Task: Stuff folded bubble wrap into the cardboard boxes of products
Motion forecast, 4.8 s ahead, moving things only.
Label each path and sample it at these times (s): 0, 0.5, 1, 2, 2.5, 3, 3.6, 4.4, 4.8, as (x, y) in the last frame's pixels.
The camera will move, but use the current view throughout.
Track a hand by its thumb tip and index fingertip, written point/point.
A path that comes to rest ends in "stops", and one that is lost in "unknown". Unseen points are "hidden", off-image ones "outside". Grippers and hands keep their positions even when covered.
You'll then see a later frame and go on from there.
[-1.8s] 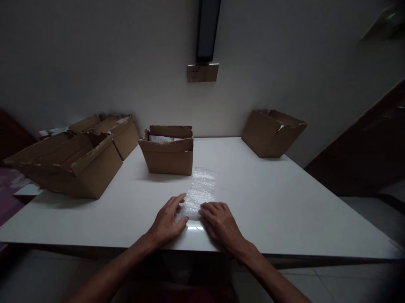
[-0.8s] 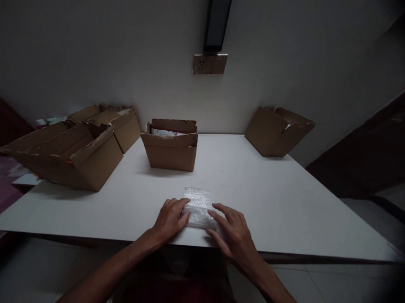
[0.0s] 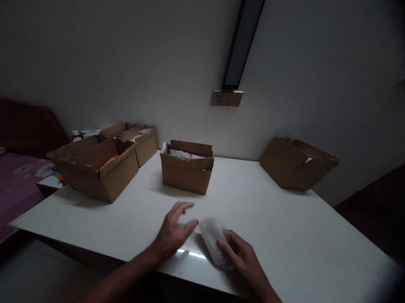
clear bubble wrap sheet: (215, 241) (228, 235) (217, 181) (156, 141) stops
cardboard box of snack packets: (187, 169) (190, 173) (181, 208) (193, 207) (160, 163) (162, 162) (163, 161) (153, 145) (165, 146)
whitish bubble wrap sheet: hidden hidden (171, 147) (171, 147) (171, 147) (188, 146) (204, 155) stops
left hand: (194, 218)/(195, 204) (178, 173)/(183, 174) (149, 217)/(158, 218) (160, 220)/(155, 198) (152, 186)/(143, 173) unknown
right hand: (218, 240)/(217, 242) (236, 234)/(232, 230) (215, 182)/(218, 182) unknown

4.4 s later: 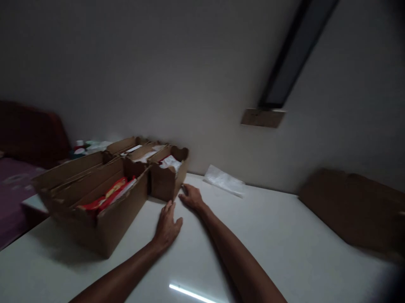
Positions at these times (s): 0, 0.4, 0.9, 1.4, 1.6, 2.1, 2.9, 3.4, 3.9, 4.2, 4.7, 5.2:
cardboard box with white carton: (351, 210) (351, 210) (347, 211) (256, 265) (246, 274) (195, 221) (195, 221) (197, 220) (198, 220) (200, 217) (208, 200) (222, 209)
whitish bubble wrap sheet: (225, 181) (225, 181) (225, 181) (225, 181) (225, 181) (225, 181) (294, 222) (300, 226) (300, 226) (300, 226) (294, 225) (295, 248)
clear bubble wrap strip: hidden hidden hidden hidden hidden hidden (232, 182) (230, 181) (279, 274) (268, 250) (270, 274) (263, 264)
left hand: (178, 218)/(174, 203) (197, 236)/(195, 223) (236, 250)/(229, 228) outside/(212, 258) outside/(206, 264) (184, 243)/(170, 223) (188, 245)/(172, 223) (185, 242)/(172, 221) (187, 248)/(173, 226) (194, 243)/(176, 221) (193, 221)/(180, 204) outside
right hand: (179, 195)/(179, 187) (276, 224)/(270, 217) (381, 212)/(374, 215) outside outside/(343, 294) (251, 220)/(249, 204) (311, 237)/(305, 233) (227, 197)/(227, 192) outside (265, 289)/(259, 250) (312, 250)/(298, 235) (292, 268)/(289, 260)

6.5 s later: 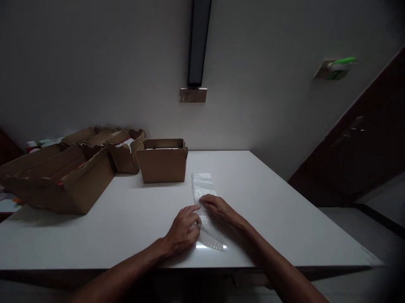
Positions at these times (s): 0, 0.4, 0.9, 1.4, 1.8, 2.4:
whitish bubble wrap sheet: (204, 192) (206, 189) (203, 193) (198, 195) (202, 212) (198, 221)
clear bubble wrap strip: (208, 224) (206, 204) (202, 206) (198, 208) (202, 219) (199, 225)
left hand: (195, 228)/(201, 227) (193, 197)/(196, 196) (194, 220)/(204, 210) (193, 209)/(195, 197) (187, 218)/(182, 205) (197, 227)/(197, 214)
right hand: (204, 201)/(199, 204) (220, 213)/(214, 201) (211, 213)/(203, 210) (208, 215)/(200, 209) (206, 215)/(205, 220) (208, 217)/(206, 201)

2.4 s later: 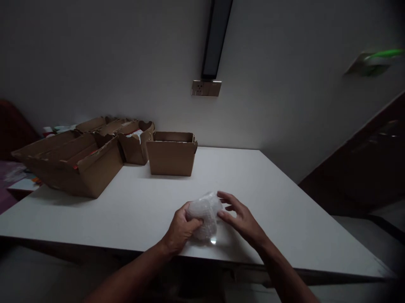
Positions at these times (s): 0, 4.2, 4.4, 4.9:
cardboard box with white carton: (172, 154) (170, 195) (166, 198) (166, 198)
whitish bubble wrap sheet: (205, 215) hidden (209, 175) (204, 180)
clear bubble wrap strip: (204, 219) hidden (208, 178) (203, 182)
left hand: (204, 220)/(204, 209) (160, 193)/(168, 198) (178, 195)/(194, 204) (177, 186)/(183, 192)

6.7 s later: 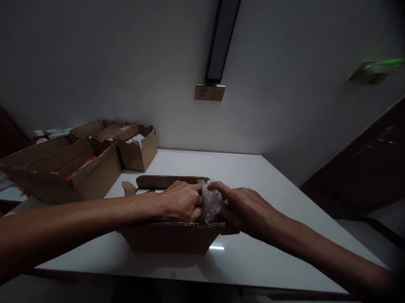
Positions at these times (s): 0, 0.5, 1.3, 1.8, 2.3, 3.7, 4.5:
clear bubble wrap sheet: (136, 139) (136, 139) (136, 139) (136, 139) (136, 139) (136, 139) (161, 115)
cardboard box with white carton: (176, 220) (176, 220) (176, 220) (225, 198) (134, 193) (117, 175) (117, 175)
left hand: (200, 207)/(195, 213) (196, 199)/(203, 196) (111, 231)/(103, 211) (183, 213)/(175, 189) (120, 238)/(103, 221) (149, 201)/(154, 189) (151, 204)/(155, 200)
right hand: (226, 206)/(208, 191) (218, 212)/(202, 202) (225, 236)/(223, 209) (232, 217)/(236, 216) (158, 187)/(158, 173) (124, 140)/(126, 145) (161, 108)/(164, 110)

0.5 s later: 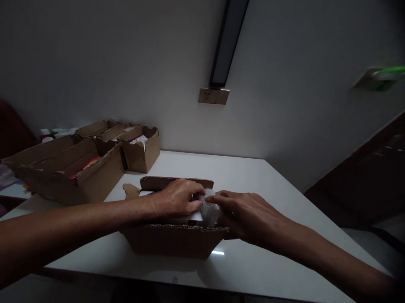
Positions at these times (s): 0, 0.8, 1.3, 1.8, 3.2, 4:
clear bubble wrap sheet: (140, 140) (140, 140) (140, 140) (140, 140) (140, 140) (165, 117)
cardboard box with white carton: (177, 222) (177, 222) (229, 202) (136, 193) (120, 175) (120, 175)
left hand: (199, 202)/(206, 199) (114, 231)/(106, 211) (186, 216)/(178, 191) (122, 238)/(105, 220) (151, 202)/(156, 190) (152, 205)/(157, 201)
right hand: (222, 216)/(205, 205) (228, 241)/(226, 213) (235, 221)/(238, 220) (160, 188)/(161, 174) (129, 141)/(130, 145) (165, 110)/(169, 112)

